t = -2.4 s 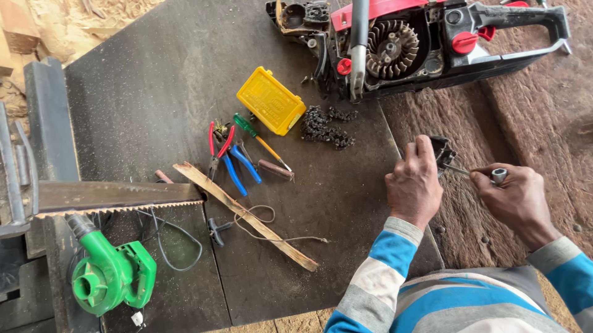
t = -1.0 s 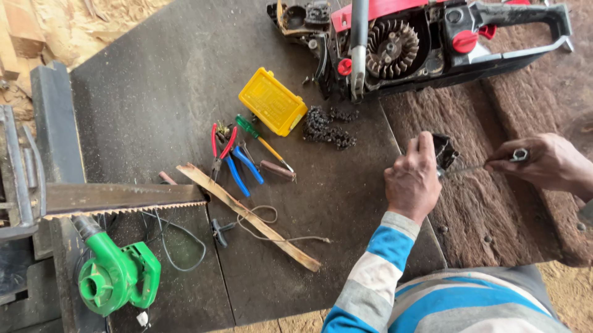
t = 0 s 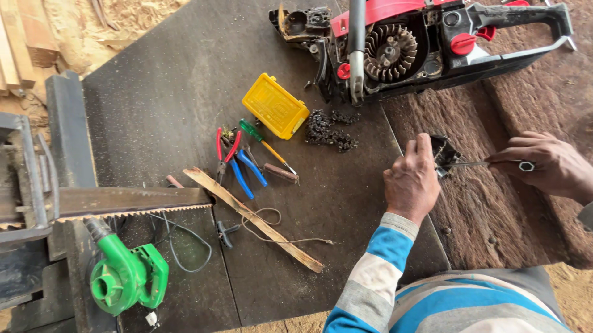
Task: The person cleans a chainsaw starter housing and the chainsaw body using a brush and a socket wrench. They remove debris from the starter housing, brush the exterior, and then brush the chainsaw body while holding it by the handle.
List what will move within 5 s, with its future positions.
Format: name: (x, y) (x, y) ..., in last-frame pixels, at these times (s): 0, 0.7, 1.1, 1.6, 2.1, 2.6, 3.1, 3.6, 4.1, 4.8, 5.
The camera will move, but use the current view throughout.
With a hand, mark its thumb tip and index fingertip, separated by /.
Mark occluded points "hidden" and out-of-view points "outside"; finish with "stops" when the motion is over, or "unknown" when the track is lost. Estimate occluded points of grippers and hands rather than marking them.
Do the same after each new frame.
black chainsaw starter housing: (439, 155) (434, 158) (432, 153) (435, 152) (432, 151) (434, 152) (434, 155) (422, 160) (424, 161) (409, 165) (383, 178)
metal socket wrench with screwdriver blade: (491, 164) (487, 155) (482, 160) (482, 151) (471, 152) (469, 155) (471, 163) (474, 173) (489, 173) (492, 175) (461, 198)
left hand: (430, 155)/(423, 144) (425, 157)/(420, 143) (418, 153)/(411, 142) (428, 164)/(420, 141) (428, 166)/(418, 141) (429, 168)/(420, 142) (423, 173)/(420, 144) (412, 160)/(405, 146) (410, 160)/(400, 141) (393, 161)/(380, 149) (369, 175)/(358, 166)
right hand: (493, 170)/(488, 158) (482, 163)/(483, 155) (486, 162)/(488, 161) (490, 153)/(500, 160) (477, 151)/(485, 157) (474, 153)/(487, 160) (468, 166)/(474, 158) (477, 177)/(480, 169) (494, 180)/(497, 177) (498, 190)/(495, 176) (469, 212)/(460, 193)

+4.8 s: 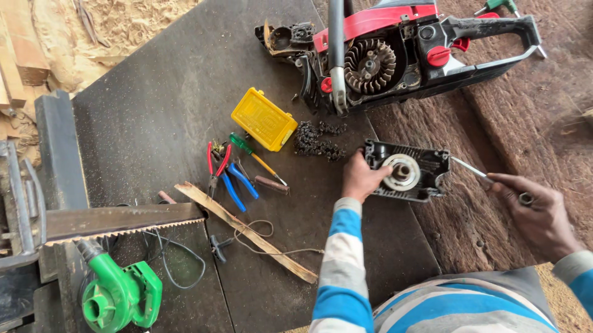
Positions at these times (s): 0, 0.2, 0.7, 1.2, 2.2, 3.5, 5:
black chainsaw starter housing: (405, 171) (379, 186) (360, 198) (363, 196) (365, 194) (420, 163) (419, 159)
metal socket wrench with screwdriver blade: (489, 179) (460, 203) (430, 202) (435, 201) (451, 184) (513, 186) (470, 186)
left hand: (389, 168)/(375, 156) (365, 183)/(354, 174) (349, 183)/(332, 178) (347, 182)/(333, 177) (351, 185)/(336, 178) (408, 167)/(426, 151) (402, 163)/(397, 142)
right hand: (497, 193)/(492, 179) (469, 217)/(458, 198) (443, 214)/(432, 197) (448, 210)/(440, 197) (456, 191)/(452, 178) (516, 199)/(524, 190) (473, 194)/(467, 184)

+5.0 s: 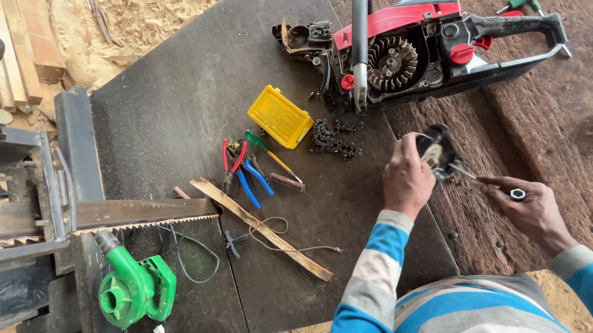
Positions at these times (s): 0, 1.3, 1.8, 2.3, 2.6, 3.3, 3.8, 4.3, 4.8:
black chainsaw starter housing: (435, 155) (435, 169) (435, 168) (436, 168) (437, 167) (440, 167) (428, 170) (429, 170) (435, 169)
metal socket wrench with screwdriver blade: (485, 183) (489, 199) (481, 199) (481, 201) (482, 205) (477, 194) (465, 193) (472, 190) (489, 186)
left hand: (419, 159)/(414, 138) (425, 166)/(411, 147) (425, 166)/(412, 148) (424, 165)/(408, 147) (424, 163)/(409, 145) (425, 163)/(408, 144) (419, 165)/(399, 147) (418, 164)/(394, 152) (421, 165)/(386, 152)
right hand: (488, 191)/(482, 182) (494, 207)/(493, 203) (484, 207)/(483, 199) (484, 211)/(483, 200) (486, 214)/(484, 204) (479, 201)/(478, 193) (470, 199)/(473, 191) (473, 192)/(475, 188) (489, 185)/(485, 184)

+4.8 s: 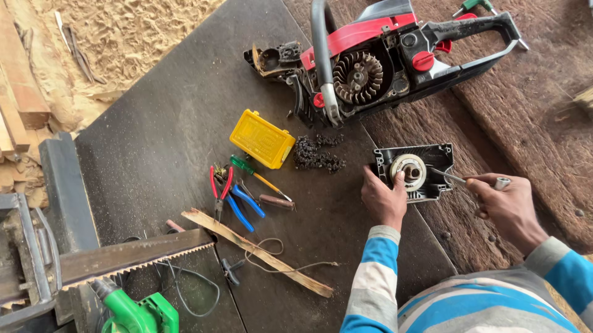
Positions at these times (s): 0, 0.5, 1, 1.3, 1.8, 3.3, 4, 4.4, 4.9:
black chainsaw starter housing: (414, 173) (412, 174) (410, 177) (409, 177) (427, 165) stops
metal socket wrench with screwdriver blade: (469, 183) (463, 188) (462, 190) (464, 189) (473, 188) (472, 186) (471, 188) (477, 192) (482, 176)
left hand: (401, 171)/(366, 162) (401, 174)/(374, 168) (399, 176)/(373, 171) (398, 176)/(364, 167) (415, 163)/(399, 152) (415, 169)/(404, 155) stops
right hand: (468, 182)/(465, 181) (466, 186)/(462, 188) (465, 188)/(462, 191) (469, 185)/(467, 185) (476, 197)/(471, 189) (477, 186)/(473, 188) (476, 193)/(470, 187) (478, 192)/(474, 188) (484, 175)/(479, 178)

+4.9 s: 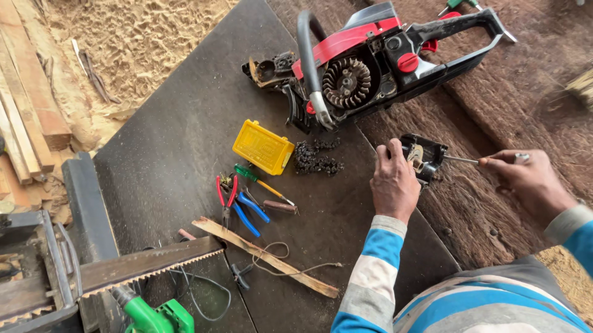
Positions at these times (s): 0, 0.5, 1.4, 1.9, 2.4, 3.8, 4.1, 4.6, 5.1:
black chainsaw starter housing: (421, 158) (421, 167) (413, 158) (416, 157) (406, 170) (415, 160) (419, 159) (411, 159) (410, 161)
metal socket wrench with screwdriver blade: (484, 162) (486, 158) (454, 190) (445, 203) (429, 215) (450, 188) (451, 182) (443, 194) (466, 182)
left hand: (410, 160)/(400, 147) (411, 167)/(395, 154) (403, 161)/(393, 141) (405, 158)/(394, 139) (392, 178)/(377, 165) (397, 179)/(386, 171) (399, 179)/(388, 170) (396, 176)/(385, 170) (394, 180)/(383, 174)
right hand: (485, 161)/(481, 165) (490, 155)/(494, 163) (459, 195)/(455, 194) (447, 209)/(442, 208) (432, 221)/(429, 216) (454, 199)/(452, 193) (454, 188)/(452, 184) (455, 201)/(448, 191) (467, 197)/(463, 184)

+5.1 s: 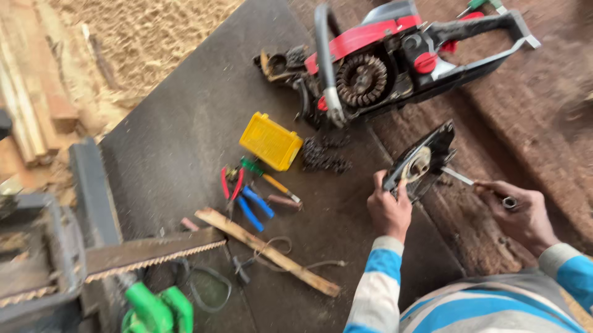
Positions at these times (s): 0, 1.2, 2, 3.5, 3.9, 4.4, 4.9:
black chainsaw starter housing: (421, 162) (422, 162) (423, 166) (435, 147) (440, 145) (446, 148) (441, 143)
metal socket wrench with screwdriver blade: (477, 185) (461, 201) (462, 202) (477, 185) (471, 183) (475, 181) (469, 177)
left hand: (403, 180)/(392, 174) (405, 179)/(394, 173) (405, 179)/(392, 175) (405, 157)/(402, 150) (411, 158)/(408, 144) (415, 157)/(410, 144) (421, 160)/(410, 140)
right hand: (478, 200)/(474, 187) (472, 215)/(463, 199) (470, 215)/(466, 201) (481, 198)/(482, 187) (480, 196)/(475, 182) (474, 189)/(473, 177) (473, 189)/(469, 178)

